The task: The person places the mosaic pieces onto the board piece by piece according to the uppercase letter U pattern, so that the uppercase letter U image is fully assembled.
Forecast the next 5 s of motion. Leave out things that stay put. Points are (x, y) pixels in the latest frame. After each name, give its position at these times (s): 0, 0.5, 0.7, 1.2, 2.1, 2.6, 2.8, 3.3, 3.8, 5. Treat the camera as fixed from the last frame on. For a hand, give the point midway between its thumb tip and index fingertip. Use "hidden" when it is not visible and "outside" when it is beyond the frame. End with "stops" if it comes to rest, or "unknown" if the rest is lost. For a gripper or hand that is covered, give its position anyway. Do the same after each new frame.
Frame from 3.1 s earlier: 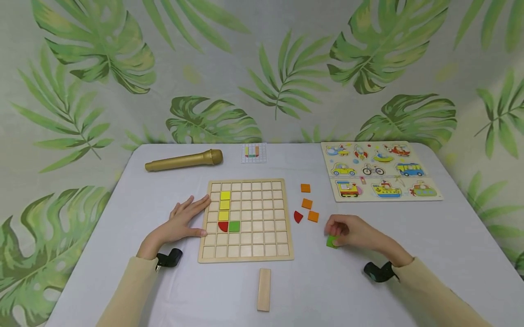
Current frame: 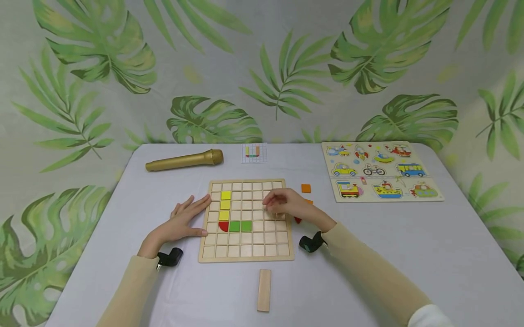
red quarter-circle tile: (298, 220) (298, 220) (298, 220) (298, 220) (297, 217) (293, 214) (288, 218) (271, 222) (257, 225) (258, 225)
right hand: (269, 207) (300, 204) (305, 205) (301, 212) (299, 216) (293, 213) (290, 213) (276, 219) (264, 221) (278, 210)

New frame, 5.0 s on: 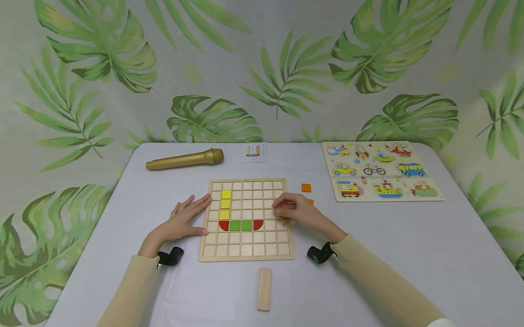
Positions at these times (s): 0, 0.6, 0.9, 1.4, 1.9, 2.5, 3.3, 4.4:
orange square tile: (314, 216) (314, 216) (314, 216) (314, 216) (314, 216) (310, 215) (271, 211) (258, 214)
right hand: (278, 210) (314, 202) (317, 204) (318, 207) (317, 214) (312, 213) (274, 207) (261, 211)

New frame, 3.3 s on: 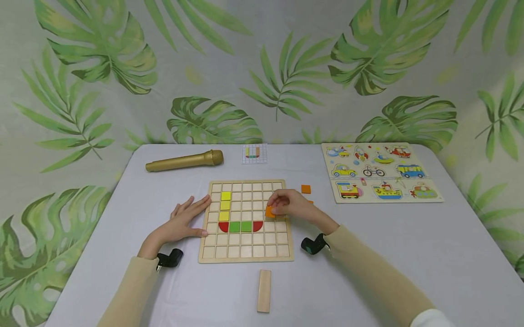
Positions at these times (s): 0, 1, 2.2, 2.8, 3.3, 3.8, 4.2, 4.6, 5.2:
orange square tile: (271, 213) (258, 215) stops
orange square tile: (308, 205) (308, 205) (308, 205) (308, 205) (308, 205) (308, 205) (296, 203) (274, 202) (257, 204)
right hand: (273, 208) (260, 212) (301, 192) (311, 196) (311, 203) (310, 204) (298, 200) (277, 199) (260, 201)

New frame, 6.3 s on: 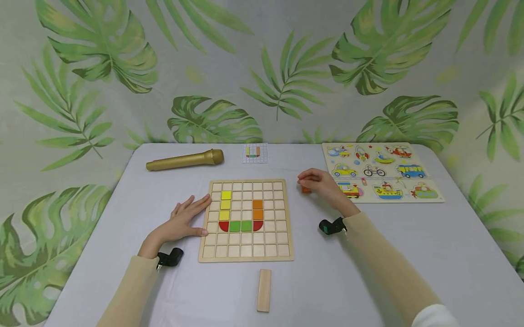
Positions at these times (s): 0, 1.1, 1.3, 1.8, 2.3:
orange square tile: (306, 190) (307, 188) (305, 189) (280, 192) (257, 195)
right hand: (301, 180) (308, 188) (307, 187) (282, 186) (261, 191)

